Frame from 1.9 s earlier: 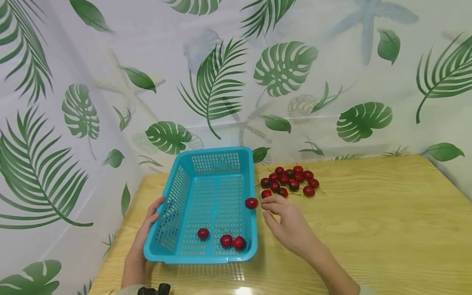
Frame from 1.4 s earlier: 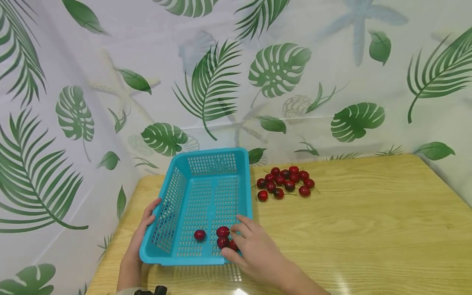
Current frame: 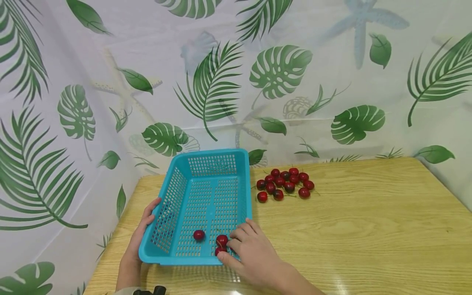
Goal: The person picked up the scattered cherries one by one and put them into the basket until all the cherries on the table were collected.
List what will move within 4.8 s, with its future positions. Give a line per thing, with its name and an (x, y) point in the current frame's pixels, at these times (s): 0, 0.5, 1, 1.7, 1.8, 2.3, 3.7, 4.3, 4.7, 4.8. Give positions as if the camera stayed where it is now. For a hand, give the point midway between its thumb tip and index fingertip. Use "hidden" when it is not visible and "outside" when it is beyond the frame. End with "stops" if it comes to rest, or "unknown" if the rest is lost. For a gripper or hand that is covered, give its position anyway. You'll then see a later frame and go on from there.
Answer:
right hand: (233, 243) (251, 217) (296, 189) (316, 193) (316, 193) (314, 194) (312, 197) (318, 196) stops

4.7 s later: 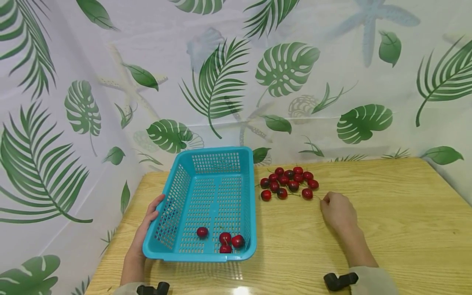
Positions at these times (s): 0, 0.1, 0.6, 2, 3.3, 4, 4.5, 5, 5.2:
red cherry: (308, 193) (306, 194) (309, 208) (308, 199) (254, 204) (228, 221) hidden hidden hidden
right hand: (323, 199) (322, 198) (322, 196) (319, 201) (272, 211) (247, 225) (238, 227) (229, 234) (227, 233)

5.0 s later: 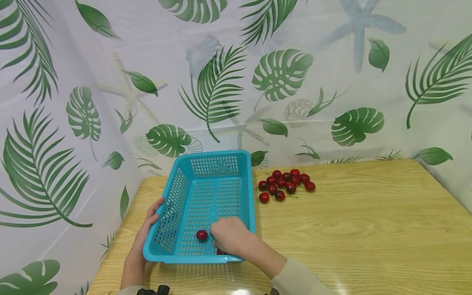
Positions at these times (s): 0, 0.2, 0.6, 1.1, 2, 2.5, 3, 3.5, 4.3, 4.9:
red cherry: (280, 196) (280, 196) (280, 196) (280, 196) (280, 196) (280, 196) (279, 197) (287, 196) (288, 197) (291, 189)
right hand: (228, 236) (226, 235) (218, 229) (217, 221) (296, 192) (299, 194) (299, 197) (304, 204) (304, 206) (305, 202)

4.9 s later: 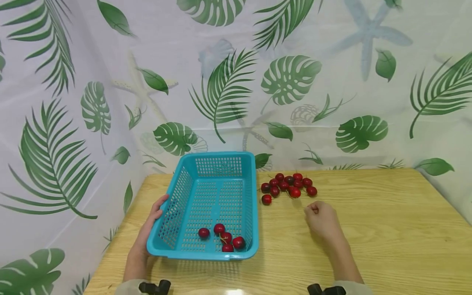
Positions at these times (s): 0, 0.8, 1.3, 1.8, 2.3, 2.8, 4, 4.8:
red cherry: (295, 192) (240, 191) (221, 210) (235, 221) (241, 233) stops
right hand: (307, 205) (262, 205) (247, 215) (255, 223) (258, 224) (257, 230) (248, 224) (250, 223)

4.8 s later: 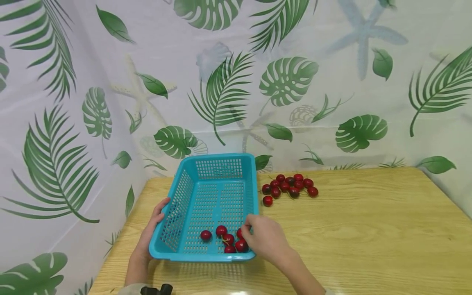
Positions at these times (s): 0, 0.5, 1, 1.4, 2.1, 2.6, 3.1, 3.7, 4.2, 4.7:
right hand: (250, 224) (262, 207) (294, 195) (298, 195) (298, 201) (296, 199) (297, 201) (286, 197) (282, 195) (286, 201)

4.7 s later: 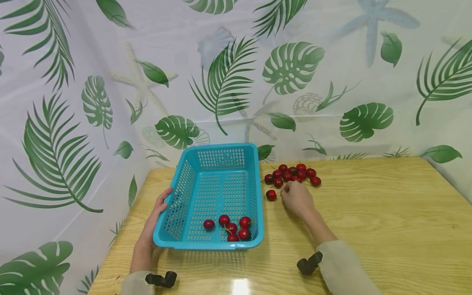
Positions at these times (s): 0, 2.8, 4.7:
red cherry: (271, 195) hidden (233, 216)
right hand: (289, 192) (251, 210) (245, 182)

